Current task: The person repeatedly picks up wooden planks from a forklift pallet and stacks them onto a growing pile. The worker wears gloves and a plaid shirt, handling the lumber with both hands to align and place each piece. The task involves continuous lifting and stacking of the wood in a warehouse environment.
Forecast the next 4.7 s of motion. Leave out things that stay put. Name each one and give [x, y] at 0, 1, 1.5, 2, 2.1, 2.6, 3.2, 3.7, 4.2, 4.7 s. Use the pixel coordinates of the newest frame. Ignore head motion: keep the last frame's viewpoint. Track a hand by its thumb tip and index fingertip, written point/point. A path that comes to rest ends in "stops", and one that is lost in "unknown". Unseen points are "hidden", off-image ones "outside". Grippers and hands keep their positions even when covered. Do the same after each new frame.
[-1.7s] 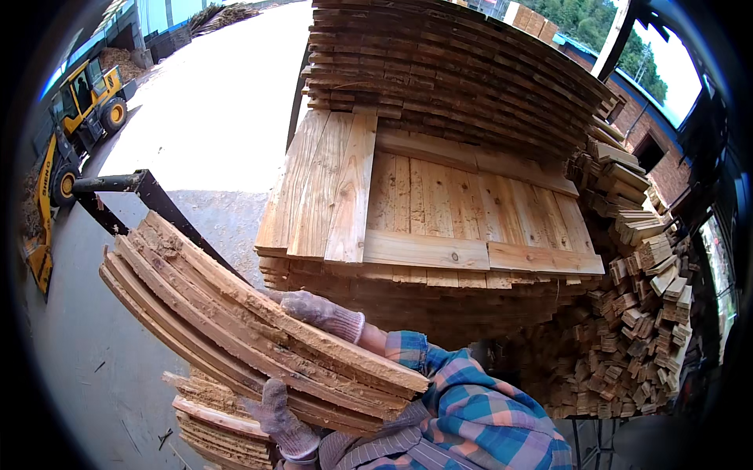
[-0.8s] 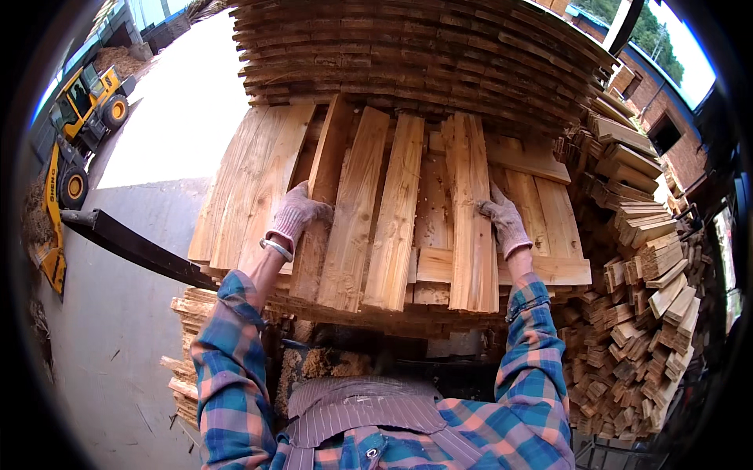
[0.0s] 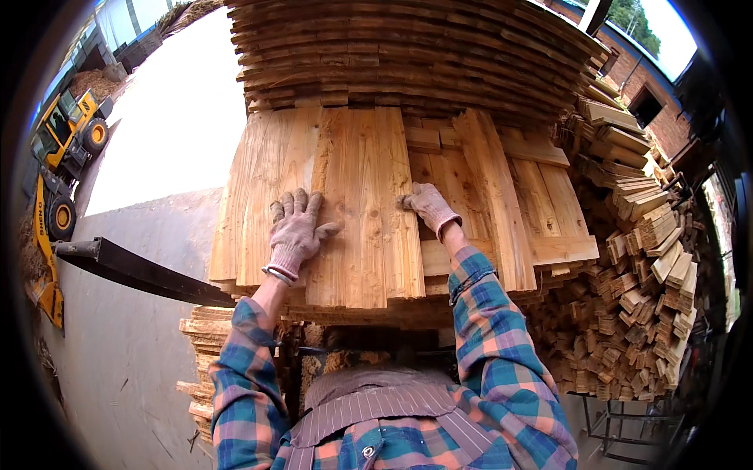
single wooden plank: [497, 197] [497, 197] [488, 205] [473, 180] [448, 162] [340, 126] [287, 132] hidden hidden hidden
left hand: [333, 227]/[315, 194] [336, 227]/[315, 195] [335, 230]/[314, 197] [336, 233]/[313, 197] [337, 235]/[314, 200] [343, 232]/[317, 198] [340, 211]/[321, 187] [280, 422]/[276, 432] [275, 417]/[277, 430] [275, 433]/[277, 432]
right hand: [402, 203]/[403, 190] [420, 195]/[447, 166] [482, 204]/[488, 187] [463, 200]/[477, 162] [445, 193]/[450, 148] [357, 149]/[344, 125] [337, 152]/[322, 131] [306, 394]/[301, 379] [282, 390]/[284, 390] [268, 407]/[273, 408]

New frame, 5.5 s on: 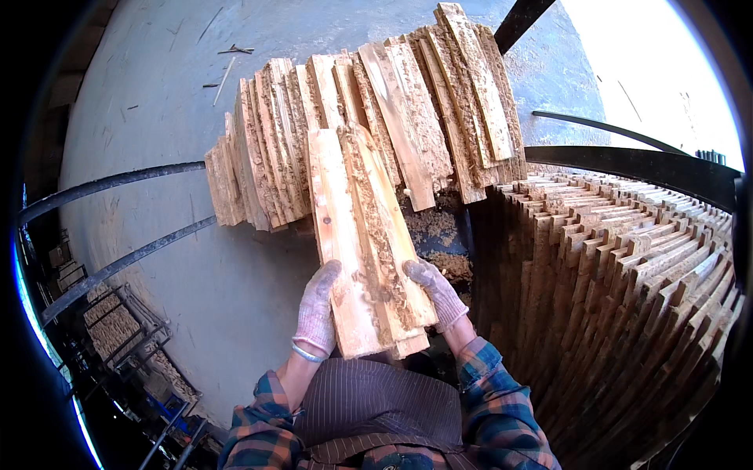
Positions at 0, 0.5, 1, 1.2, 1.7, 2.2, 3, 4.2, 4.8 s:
bundle of knotty wooden planks: [367, 241] [457, 388] [457, 362] [459, 397] hidden outside [602, 461] [593, 463] [593, 459]
left hand: [335, 271]/[351, 266] [427, 376]/[427, 377] [440, 342]/[440, 339] [438, 387]/[433, 366] unknown
right hand: [411, 266]/[397, 262] [476, 392]/[462, 388] [470, 347]/[459, 340] [472, 376]/[464, 364] unknown

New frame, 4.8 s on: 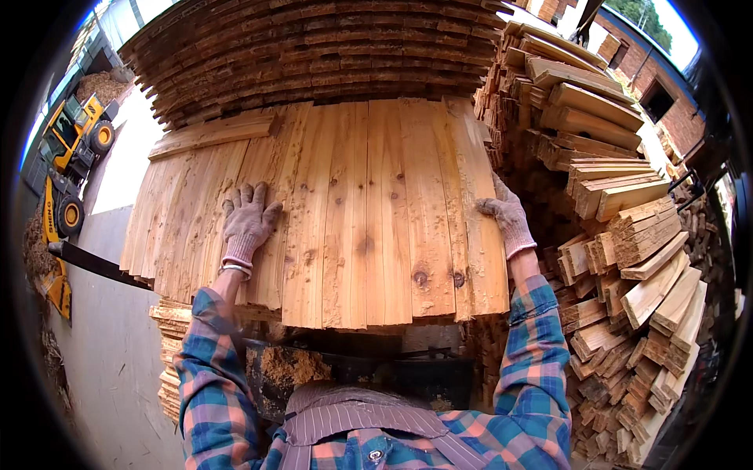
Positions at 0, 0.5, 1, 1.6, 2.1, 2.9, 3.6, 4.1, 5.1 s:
bundle of knotty wooden planks: [394, 211] [401, 212] [390, 207] [411, 179] stops
bundle of smooth pale planks: hidden hidden hidden hidden [670, 385] [670, 385] [670, 385] [660, 401] [657, 387]
left hand: [279, 205]/[259, 184] [278, 207]/[261, 186] [271, 211]/[255, 192] [340, 306]/[316, 265] [322, 253]/[313, 215] [328, 251]/[323, 217] [553, 354]/[582, 287] [646, 400]/[681, 367] [647, 380]/[676, 357]
right hand: [481, 204]/[485, 174] [509, 195]/[510, 176] [491, 188]/[496, 166] [407, 294]/[414, 248] [422, 286]/[422, 249] [406, 303]/[423, 267] [635, 405]/[669, 407] [628, 434]/[649, 443] [629, 429]/[642, 436]

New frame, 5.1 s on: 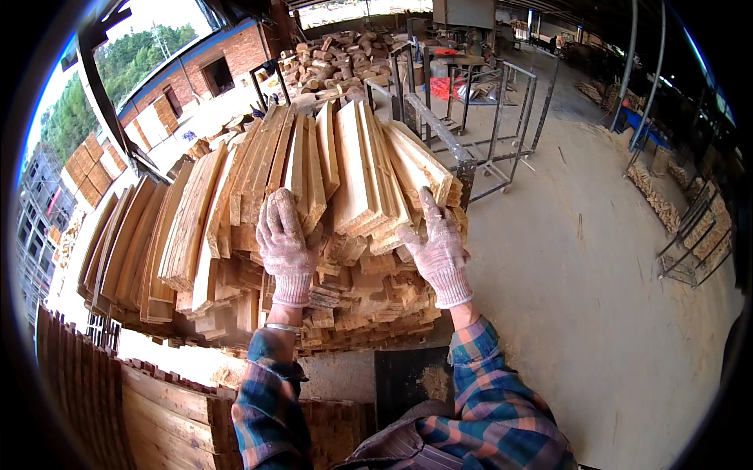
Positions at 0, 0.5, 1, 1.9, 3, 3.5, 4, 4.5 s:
bundle of smooth pale planks: [371, 170] [369, 157] [400, 144] [413, 302] hidden hidden hidden hidden
left hand: [319, 224]/[281, 191] [325, 223]/[294, 188] [357, 216]/[330, 171] [391, 394]/[369, 345] unknown
right hand: [393, 229]/[418, 190] [349, 207]/[382, 161] [375, 153]/[386, 137] [430, 340]/[417, 323] unknown

